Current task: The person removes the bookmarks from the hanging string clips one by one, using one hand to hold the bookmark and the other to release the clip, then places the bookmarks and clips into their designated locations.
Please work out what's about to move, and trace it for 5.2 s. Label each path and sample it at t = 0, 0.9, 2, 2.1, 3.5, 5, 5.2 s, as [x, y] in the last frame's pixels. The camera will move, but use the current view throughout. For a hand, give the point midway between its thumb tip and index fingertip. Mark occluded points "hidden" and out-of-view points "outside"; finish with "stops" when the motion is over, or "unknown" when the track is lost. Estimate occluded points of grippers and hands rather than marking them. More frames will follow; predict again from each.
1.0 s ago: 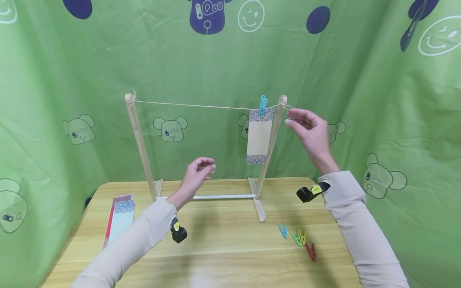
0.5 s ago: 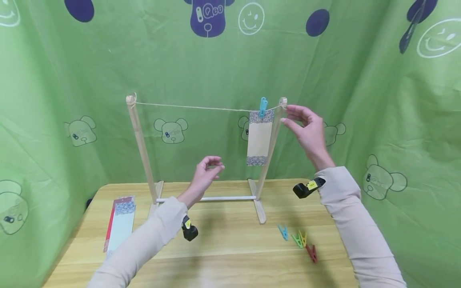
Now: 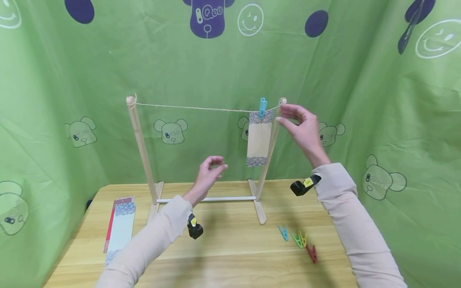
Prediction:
left hand: [237, 162] [245, 159] [252, 158] [253, 158] [261, 164] [256, 165] [255, 165]
right hand: [290, 112] [285, 108] [277, 104] [277, 103] [276, 100] [280, 95] [282, 94]

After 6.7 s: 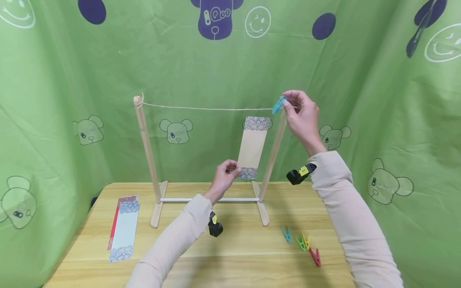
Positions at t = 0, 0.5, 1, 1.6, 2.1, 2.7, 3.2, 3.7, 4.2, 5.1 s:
cream bookmark with blue patterned ends: [252, 149] [247, 149] [240, 151] [235, 154] [227, 154] [213, 157] [200, 163] [186, 168] [173, 173] [152, 186]
light blue clothespin: [279, 105] [282, 110] [284, 120] [288, 129] [293, 138] [299, 150] [302, 158] [305, 167] [307, 177] [309, 192]
left hand: [252, 167] [246, 169] [240, 172] [235, 174] [228, 175] [218, 180] [205, 187] [192, 193] [180, 199] [161, 209]
right hand: [295, 99] [297, 103] [298, 112] [301, 121] [304, 132] [309, 148] [312, 157] [314, 165] [316, 173] [318, 185]

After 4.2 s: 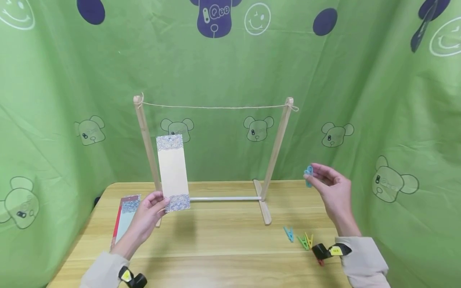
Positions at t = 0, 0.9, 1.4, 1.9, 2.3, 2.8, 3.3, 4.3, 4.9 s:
cream bookmark with blue patterned ends: [174, 173] [153, 186] [148, 192] [137, 199] [129, 204] [125, 207] [123, 211] [122, 218] [125, 222]
light blue clothespin: [308, 176] [311, 191] [311, 200] [313, 206] [314, 212] [314, 215] [315, 220] [316, 227] [317, 232]
left hand: [181, 198] [162, 208] [155, 214] [144, 221] [135, 226] [131, 229] [127, 231] [126, 237] [129, 240]
right hand: [318, 171] [320, 183] [320, 191] [323, 197] [324, 202] [324, 206] [324, 210] [326, 220] [326, 226]

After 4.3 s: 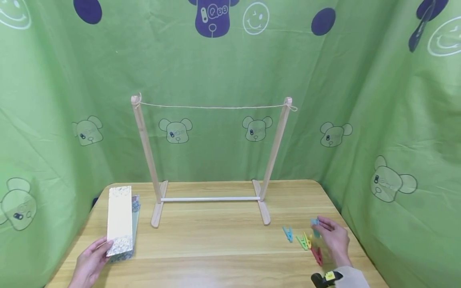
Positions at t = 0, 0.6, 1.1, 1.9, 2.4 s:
cream bookmark with blue patterned ends: [120, 219] [123, 223] [124, 226] [126, 229] [126, 230]
light blue clothespin: [316, 227] [316, 232] [315, 236] [316, 242] [315, 244]
left hand: [124, 238] [127, 240] [128, 243] stops
right hand: [325, 220] [325, 226] [325, 230] [325, 236] [324, 238]

